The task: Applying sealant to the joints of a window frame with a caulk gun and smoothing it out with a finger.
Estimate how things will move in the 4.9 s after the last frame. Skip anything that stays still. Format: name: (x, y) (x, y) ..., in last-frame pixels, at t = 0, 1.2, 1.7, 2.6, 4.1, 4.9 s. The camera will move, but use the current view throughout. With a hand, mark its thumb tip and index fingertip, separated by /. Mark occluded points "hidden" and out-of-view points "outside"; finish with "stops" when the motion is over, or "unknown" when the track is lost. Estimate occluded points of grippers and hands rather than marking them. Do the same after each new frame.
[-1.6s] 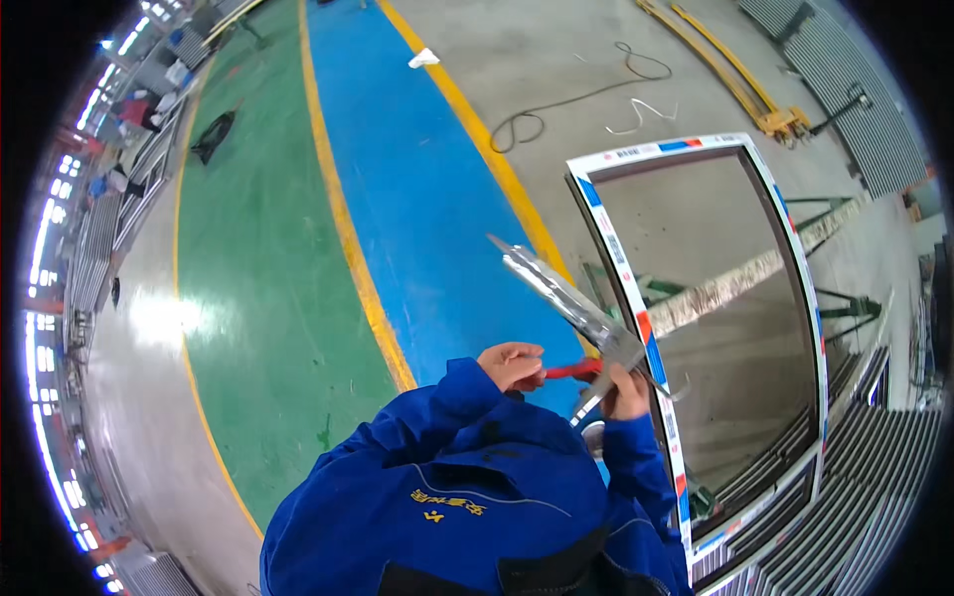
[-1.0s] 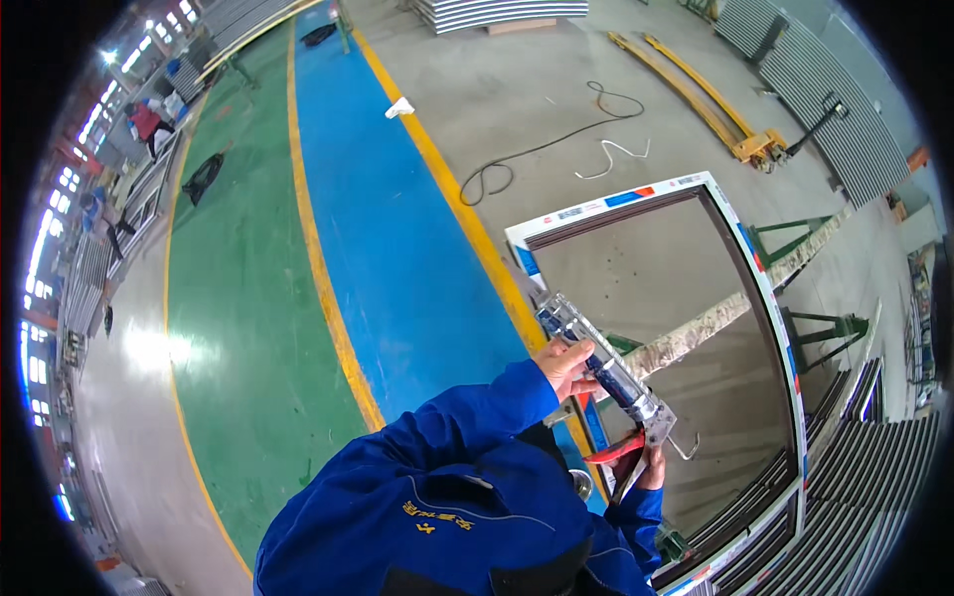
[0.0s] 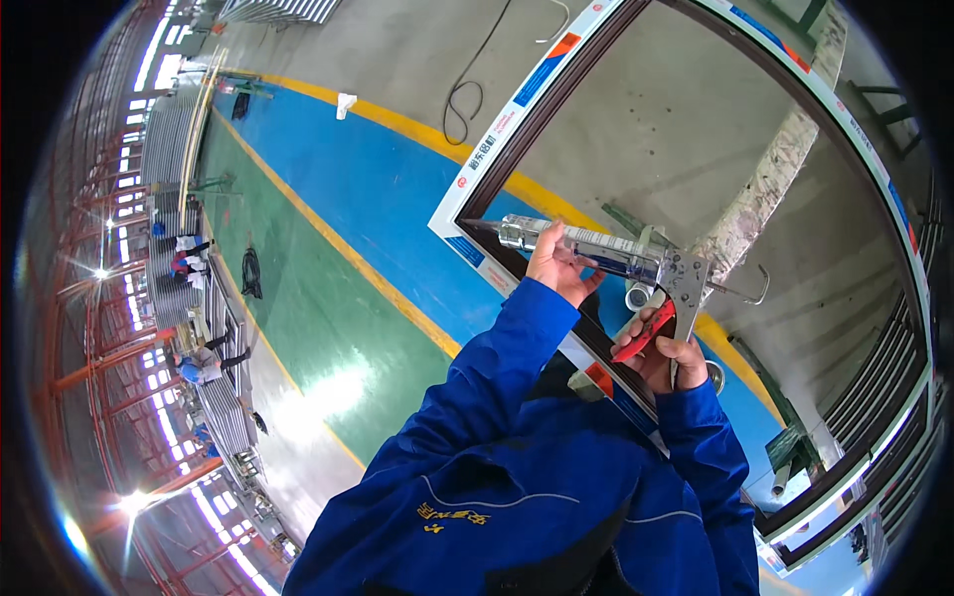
metal caulk gun with red trigger and sealant cartridge: (634, 261) (625, 239) (624, 239) (628, 239) (525, 250) (758, 304)
left hand: (556, 222)/(568, 238) (540, 215)/(565, 219) (543, 213)/(560, 224) (546, 216)/(569, 225) (462, 234)/(512, 211) (634, 240)/(637, 220)
right hand: (666, 342)/(649, 311) (665, 313)/(643, 293) (664, 312)/(643, 291) (665, 317)/(650, 295) (542, 369)/(547, 351) (711, 424)/(725, 368)

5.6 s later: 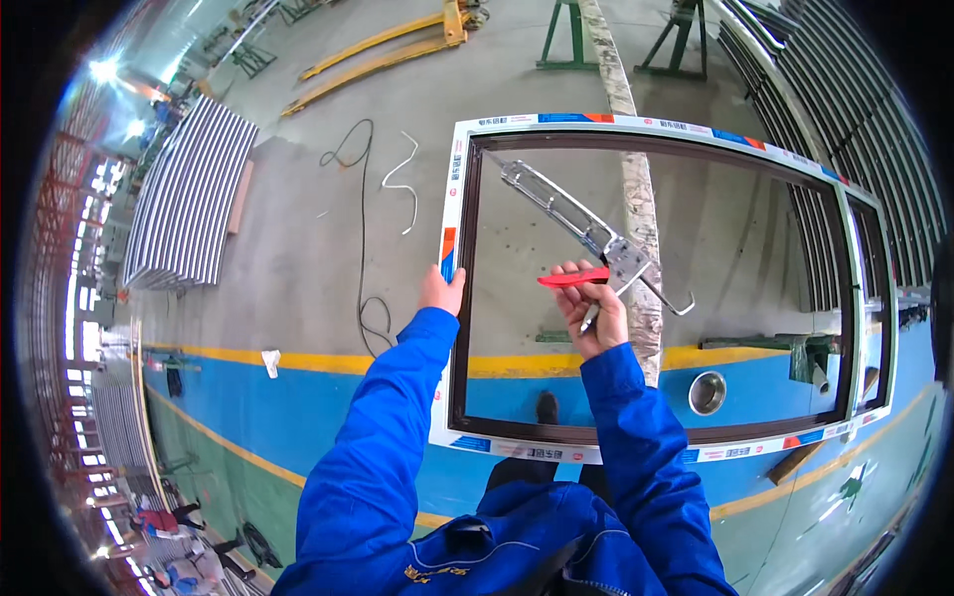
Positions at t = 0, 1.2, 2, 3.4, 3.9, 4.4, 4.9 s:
metal caulk gun with red trigger and sealant cartridge: (590, 232) (561, 213) (565, 213) (568, 209) (572, 202) (560, 160) (521, 135)
right hand: (588, 283)/(581, 262) (555, 258)/(550, 244) (561, 255)/(557, 249) (558, 250)/(552, 243) (560, 250)/(557, 244) (566, 218)/(561, 213) (546, 189)/(544, 187)

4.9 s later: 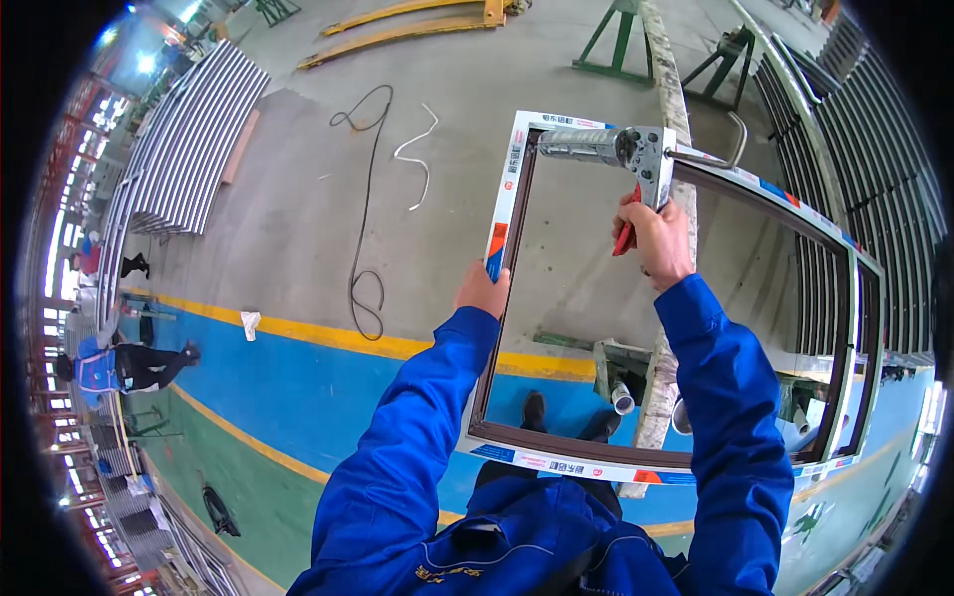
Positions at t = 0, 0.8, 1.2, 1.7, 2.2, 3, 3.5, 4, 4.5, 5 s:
metal caulk gun with red trigger and sealant cartridge: (614, 148) (759, 374) (795, 471) (729, 495) (759, 464) (787, 408) stops
left hand: (504, 270)/(485, 271) (664, 406)/(645, 355) (773, 508)/(771, 483) (653, 534)/(678, 514) (709, 515)/(728, 477) (771, 416)/(776, 416) (763, 413)/(767, 417) (763, 406)/(764, 417) (764, 409)/(762, 420) (774, 407)/(770, 421)
right hand: (629, 210)/(625, 207) (726, 439)/(732, 423) (740, 525)/(786, 500) (793, 481)/(775, 467) (805, 449)/(794, 446) (810, 429)/(798, 430) stops

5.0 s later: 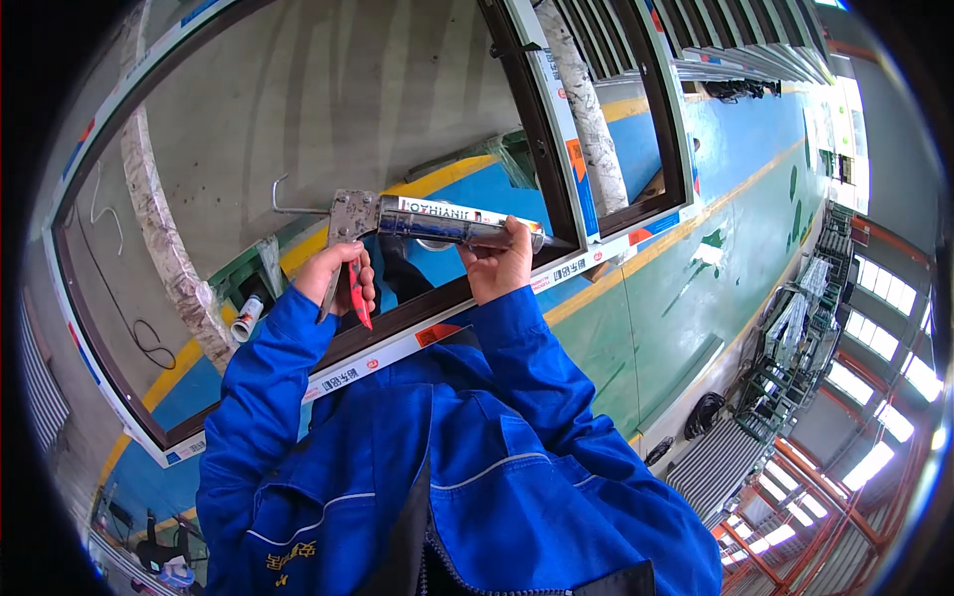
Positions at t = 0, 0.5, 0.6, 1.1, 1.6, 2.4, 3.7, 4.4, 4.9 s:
metal caulk gun with red trigger and sealant cartridge: (410, 218) (408, 217) (407, 215) (403, 215) (407, 213) (405, 218) (472, 201) (484, 204) (463, 209)
left hand: (356, 241)/(363, 263) (353, 242)/(362, 261) (351, 243)/(361, 262) (348, 242)/(356, 263) (354, 242)/(362, 264) (350, 251)/(361, 276) (450, 260)/(438, 288) (469, 275)/(452, 293) (430, 285)/(419, 302)
right hand: (512, 220)/(493, 221) (511, 220)/(493, 221) (511, 219)/(493, 221) (507, 218)/(490, 219) (513, 217)/(492, 218) (512, 215)/(489, 216) (560, 224)/(519, 206) (563, 228)/(522, 206) (541, 225)/(508, 203)

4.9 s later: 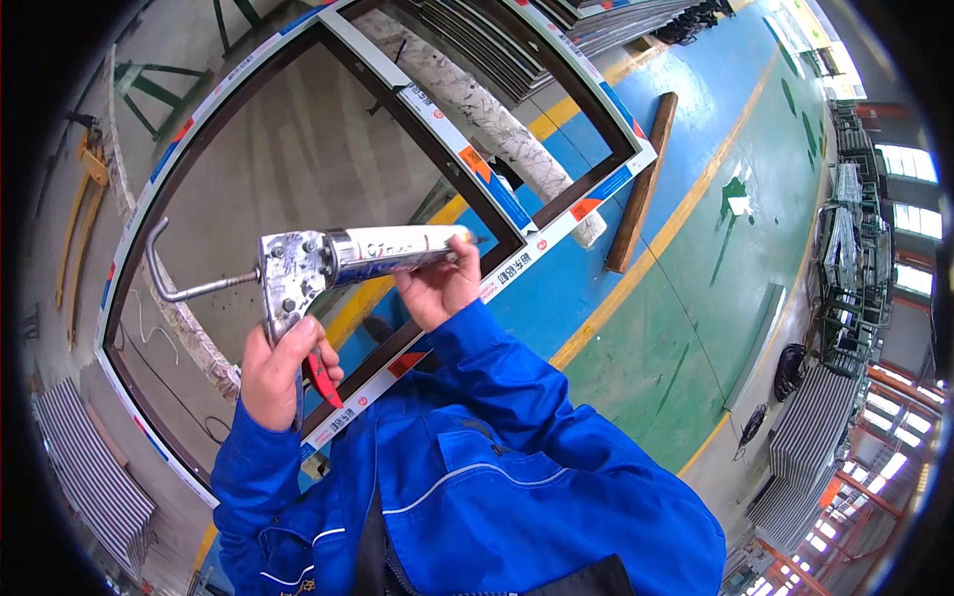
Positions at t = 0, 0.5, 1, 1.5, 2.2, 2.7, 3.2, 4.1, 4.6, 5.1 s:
metal caulk gun with red trigger and sealant cartridge: (352, 255) (252, 290) (277, 171) (288, 152) (283, 151) (279, 153) (269, 158) (252, 148) (232, 131) (209, 108)
left hand: (306, 321)/(319, 336) (259, 363)/(262, 346) (293, 205)/(298, 196) (296, 175)/(302, 170) (291, 174)/(299, 174) (287, 176)/(296, 176) (277, 180)/(288, 180) (256, 168)/(266, 171) (237, 155)/(244, 159) (210, 125)/(216, 127)
right hand: (456, 238)/(422, 231) (298, 193)/(300, 205) (279, 99)/(288, 102) (291, 81)/(301, 85) (289, 81)/(301, 83) (286, 82)/(298, 86) (282, 85)/(292, 90) (283, 71)/(286, 83) (280, 60)/(273, 74) (270, 52)/(244, 75)

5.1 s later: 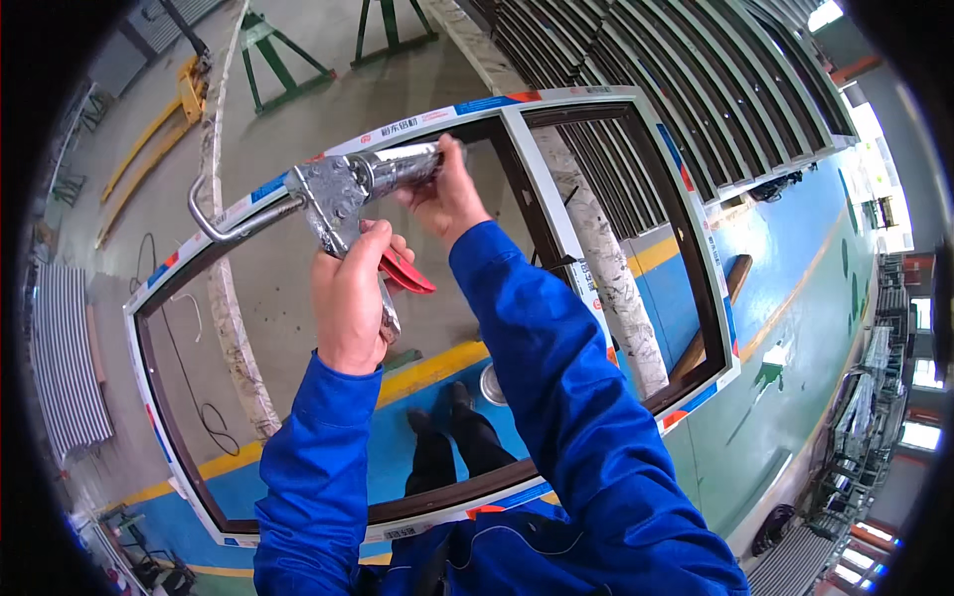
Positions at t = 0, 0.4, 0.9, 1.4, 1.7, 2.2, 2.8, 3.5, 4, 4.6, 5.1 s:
metal caulk gun with red trigger and sealant cartridge: (365, 179) (318, 332) (578, 554) (711, 516) (755, 463) (780, 380) (753, 326) (749, 306) (731, 320) (714, 318) (707, 321)
left hand: (380, 231)/(382, 230) (386, 435)/(355, 395) (482, 583)/(492, 558) (703, 538)/(698, 513) (752, 481)/(745, 458) (750, 394)/(747, 373) (745, 344)/(736, 335) (735, 333)/(729, 330) (688, 364)/(701, 349) (665, 372)/(679, 360) (661, 374)/(671, 360)
right hand: (447, 135)/(407, 145) (386, 395)/(336, 368) (619, 595)/(578, 558) (739, 521)/(711, 512) (764, 488)/(752, 470) (808, 416)/(789, 395) (801, 321)/(776, 319) (793, 296)/(766, 299) (781, 305)/(755, 312) (762, 303)/(742, 316) (754, 301)/(738, 316)

